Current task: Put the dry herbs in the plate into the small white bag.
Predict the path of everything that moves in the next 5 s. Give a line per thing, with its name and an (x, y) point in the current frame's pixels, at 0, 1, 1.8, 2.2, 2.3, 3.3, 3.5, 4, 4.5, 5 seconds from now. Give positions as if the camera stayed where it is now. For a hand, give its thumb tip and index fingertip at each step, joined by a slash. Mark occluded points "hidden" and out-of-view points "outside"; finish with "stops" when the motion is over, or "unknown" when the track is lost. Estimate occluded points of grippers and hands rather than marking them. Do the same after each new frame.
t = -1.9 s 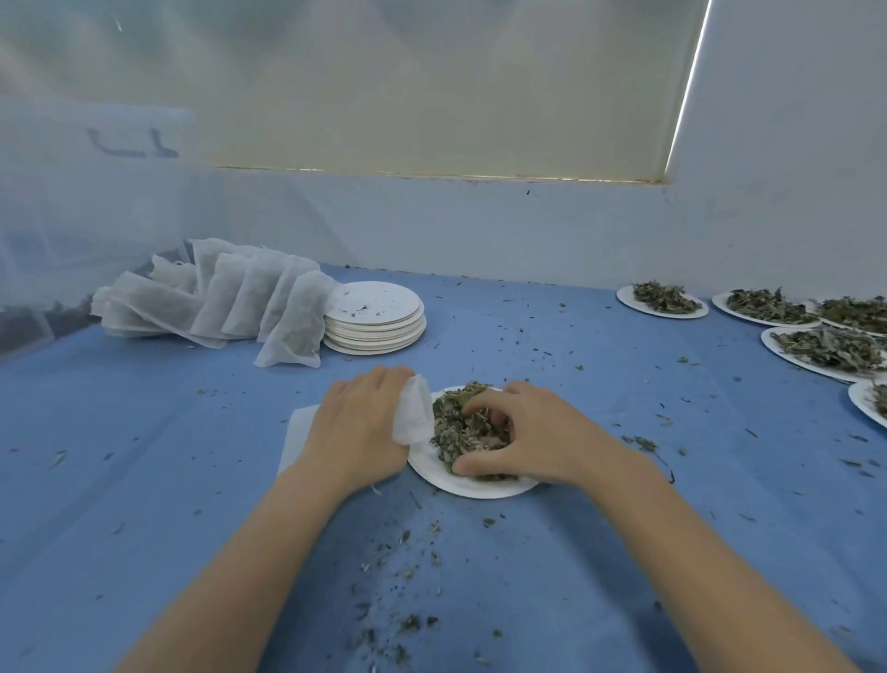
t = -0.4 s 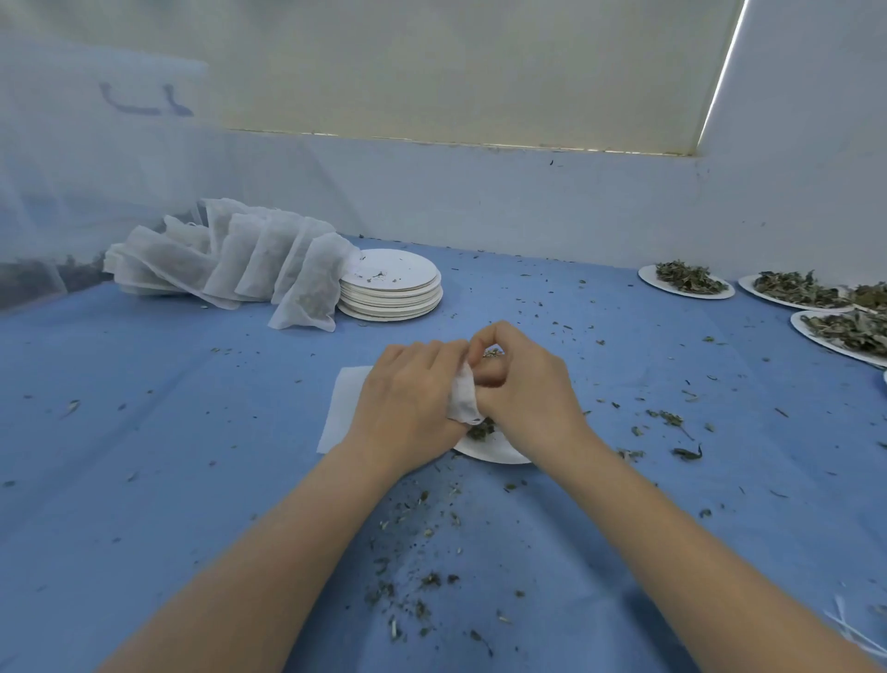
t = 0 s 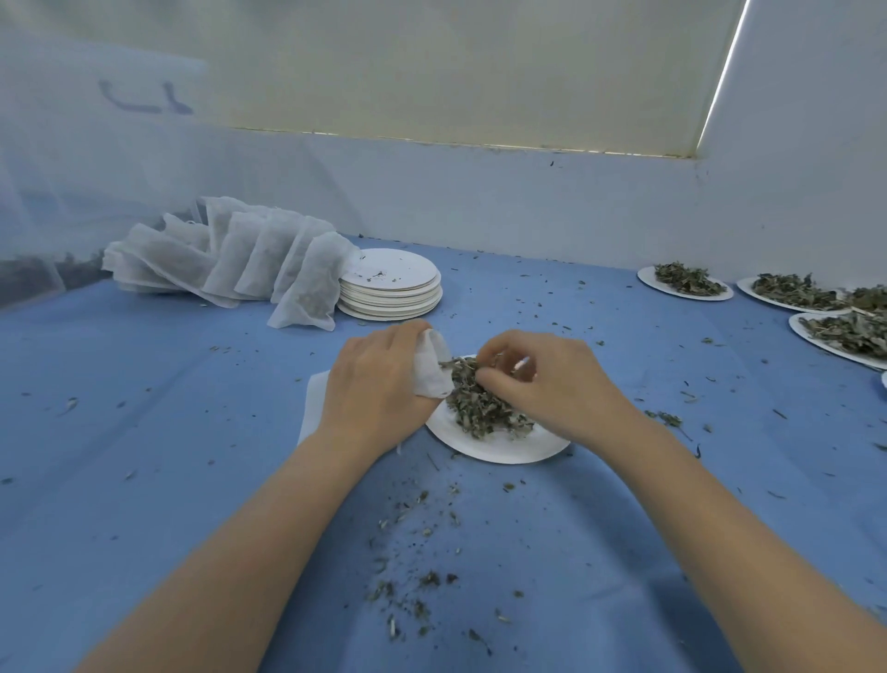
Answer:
small white mesh bag: (416, 372) (441, 384) (437, 386) (441, 393) (441, 393) (436, 380) (434, 383) (432, 385) (446, 389) (444, 379)
heap of dry green herbs: (482, 400) (490, 408) (496, 385) (487, 388) (488, 388) (488, 400) (482, 399) (478, 396) (489, 418) (479, 420)
left hand: (438, 375)/(421, 338) (462, 385)/(451, 358) (437, 405)/(434, 356) (444, 407)/(442, 355) (446, 405)/(445, 353) (447, 371)/(431, 360) (445, 374)/(430, 370) (444, 385)/(435, 367) (458, 398)/(456, 353) (454, 379)/(445, 348)
right hand: (475, 368)/(473, 360) (455, 386)/(436, 362) (491, 408)/(495, 370) (484, 403)/(480, 382) (490, 395)/(482, 380) (485, 352)/(472, 339) (469, 416)/(466, 377) (483, 392)/(471, 378) (453, 384)/(462, 398) (449, 371)/(438, 383)

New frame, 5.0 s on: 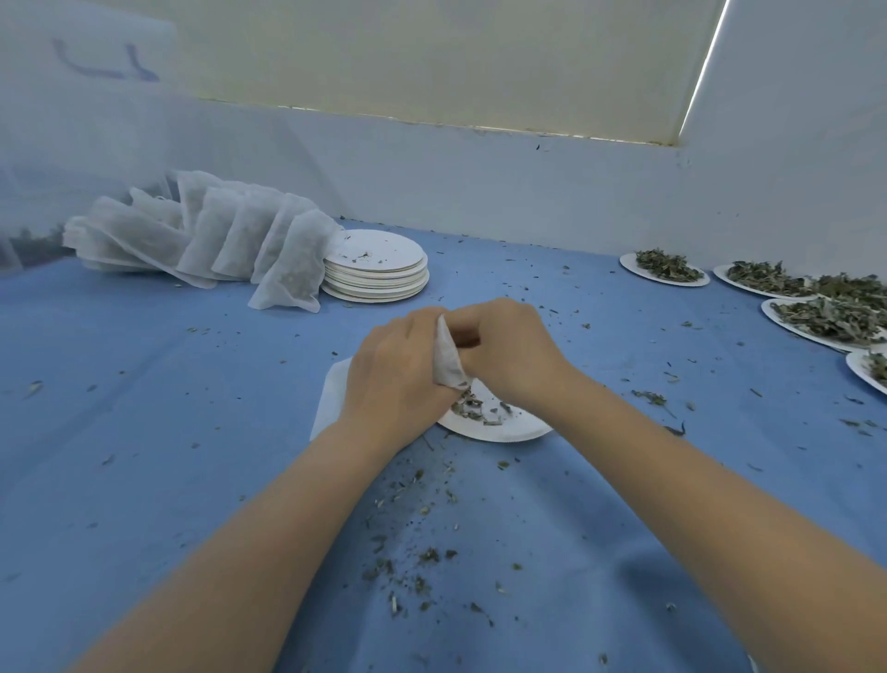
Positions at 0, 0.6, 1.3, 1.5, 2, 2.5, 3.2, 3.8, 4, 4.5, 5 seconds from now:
small white mesh bag: (437, 359) (435, 362) (399, 337) (410, 344) (415, 349) (425, 345) (428, 347) (404, 329) (384, 323) (395, 333) (408, 345)
heap of dry green herbs: (474, 400) (476, 406) (468, 386) (470, 386) (471, 337) (477, 404) (477, 404) (477, 404) (477, 404) (481, 403) (485, 407)
left hand: (446, 360)/(437, 329) (471, 380)/(454, 306) (397, 356)/(388, 305) (407, 359)/(397, 312) (403, 374)/(397, 326) (435, 362)/(415, 308) (448, 362)/(430, 315) (420, 344)/(399, 296) (398, 333)/(375, 292) (410, 345)/(386, 304) (415, 363)/(397, 318)
right hand: (442, 351)/(433, 363) (441, 367)/(433, 373) (439, 374)/(442, 362) (451, 378)/(444, 356) (469, 320)/(465, 317) (443, 338)/(432, 323) (453, 341)/(447, 331) (454, 297)/(428, 298) (450, 341)/(427, 349) (457, 357)/(452, 369) (500, 375)/(460, 389)

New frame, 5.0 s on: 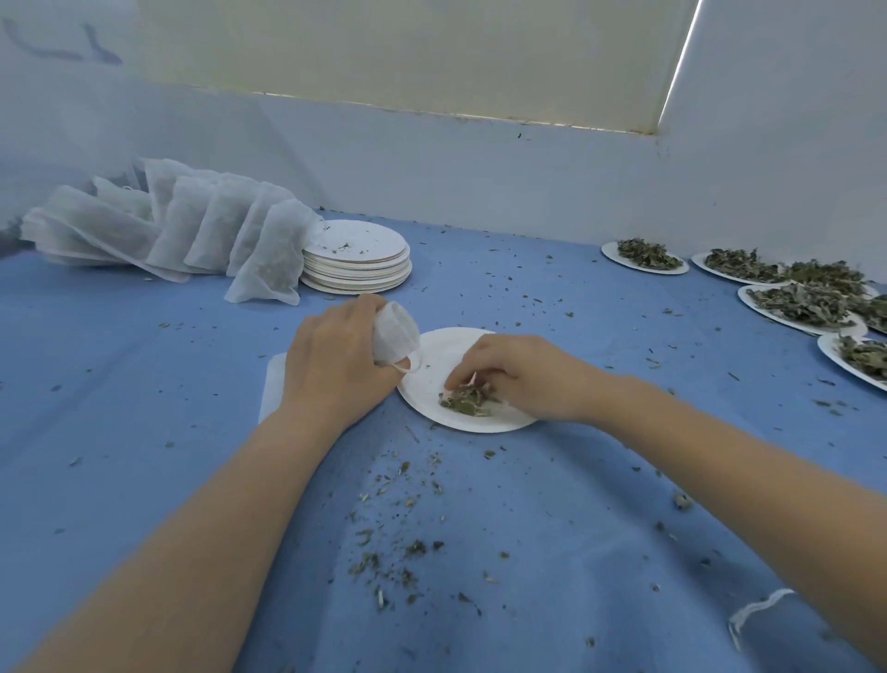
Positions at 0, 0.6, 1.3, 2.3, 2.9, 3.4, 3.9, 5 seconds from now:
small white mesh bag: (391, 336) (392, 339) (388, 330) (281, 251) (263, 236) (258, 243) stops
white paper plate: (471, 380) (471, 380) (471, 380) (377, 234) (347, 234) stops
left hand: (398, 354)/(379, 308) (401, 356)/(382, 307) (414, 341)/(393, 297) (317, 245)/(281, 244) (266, 245)/(234, 232) (329, 268)/(303, 234) (636, 288)/(609, 267) (645, 266)/(633, 266)
right hand: (485, 364)/(445, 380) (456, 393)/(439, 392) (399, 318)/(368, 313) (342, 260)/(418, 242) (313, 248)/(379, 232) (339, 248)/(384, 223) (665, 282)/(685, 269) (679, 272)/(697, 274)

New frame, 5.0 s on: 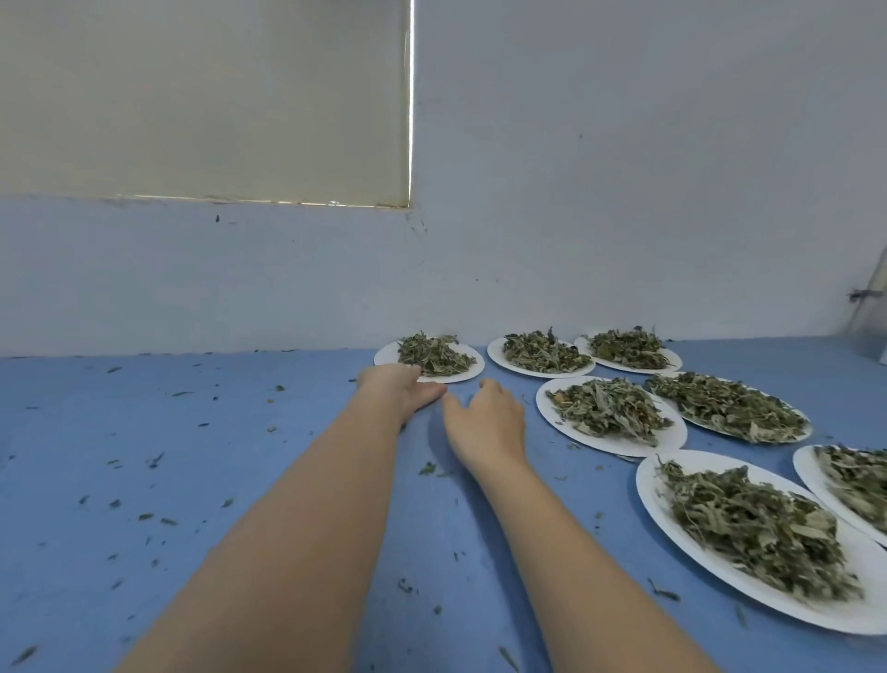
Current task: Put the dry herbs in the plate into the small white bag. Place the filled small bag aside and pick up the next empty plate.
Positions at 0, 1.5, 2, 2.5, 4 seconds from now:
white paper plate: (430, 361) outside hidden hidden hidden
heap of dry green herbs: (432, 355) outside hidden hidden hidden
left hand: (421, 376)/(414, 373) outside unknown
right hand: (452, 386)/(483, 380) outside unknown

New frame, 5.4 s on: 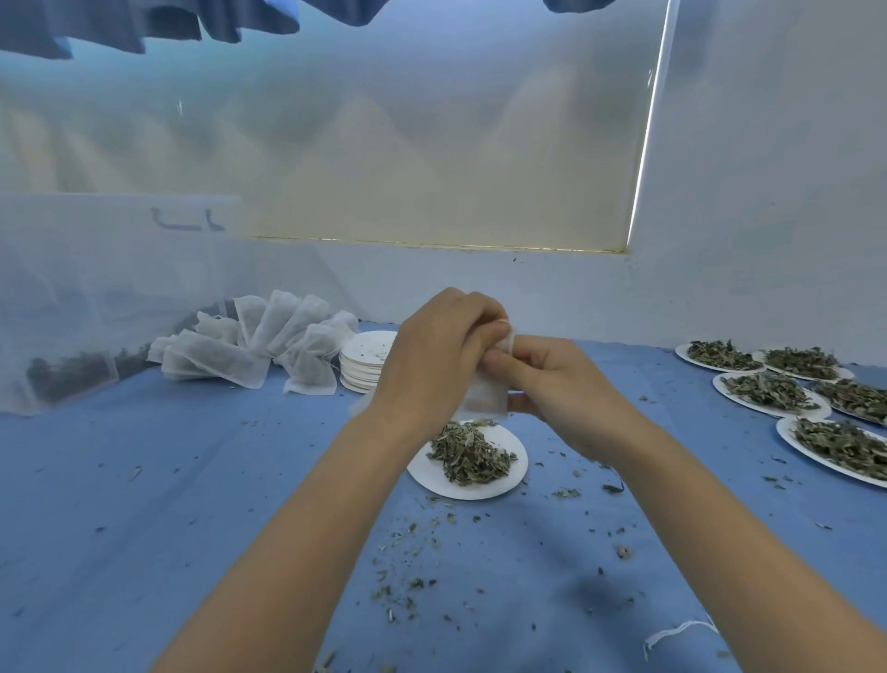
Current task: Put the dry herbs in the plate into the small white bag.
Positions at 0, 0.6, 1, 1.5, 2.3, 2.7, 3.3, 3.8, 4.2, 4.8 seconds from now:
small white mesh bag: (471, 389) (394, 400) (382, 428) (400, 438) (419, 445) (421, 438) (422, 443) (422, 443) (419, 442) (429, 439)
left hand: (497, 321)/(501, 322) (452, 430)/(456, 335) (405, 450)/(418, 412) (413, 450)/(419, 401) (446, 452)/(432, 406) (446, 443)/(434, 399) (436, 451)/(432, 405) (435, 455)/(431, 407) (430, 454)/(427, 409) (449, 451)/(440, 409)
right hand: (484, 353)/(462, 367) (465, 342)/(441, 364) (420, 354)/(389, 398) (448, 458)/(449, 426) (441, 430)/(437, 417) (438, 433)/(442, 400) (453, 429)/(448, 388) (459, 455)/(458, 442) (457, 439)/(451, 432) (447, 436)/(450, 443)

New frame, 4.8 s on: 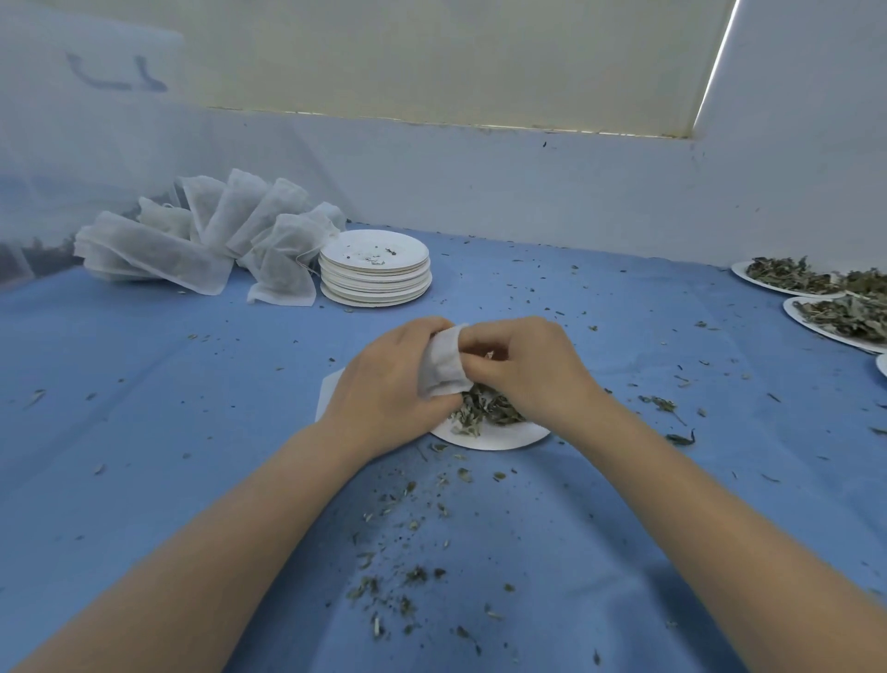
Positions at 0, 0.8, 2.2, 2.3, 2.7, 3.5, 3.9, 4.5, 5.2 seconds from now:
small white mesh bag: (434, 365) (436, 368) (438, 371) (434, 369) (430, 366) (409, 357) (411, 362) (414, 371) (427, 362)
heap of dry green herbs: (484, 402) (486, 402) (474, 401) (472, 403) (472, 381) (461, 379) (465, 383) (472, 367) (472, 388)
left hand: (462, 383)/(451, 326) (463, 389)/(454, 330) (462, 394)/(453, 330) (467, 392)/(454, 324) (465, 384)/(451, 328) (433, 375)/(418, 322) (428, 384)/(420, 328) (434, 394)/(428, 341) (455, 382)/(438, 320)
right hand: (461, 363)/(466, 374) (465, 368)/(453, 371) (466, 365)/(463, 368) (449, 365)/(432, 367) (456, 355)/(467, 333) (447, 417)/(446, 365) (471, 423)/(446, 393) (481, 355)/(471, 351) (450, 351)/(466, 315)

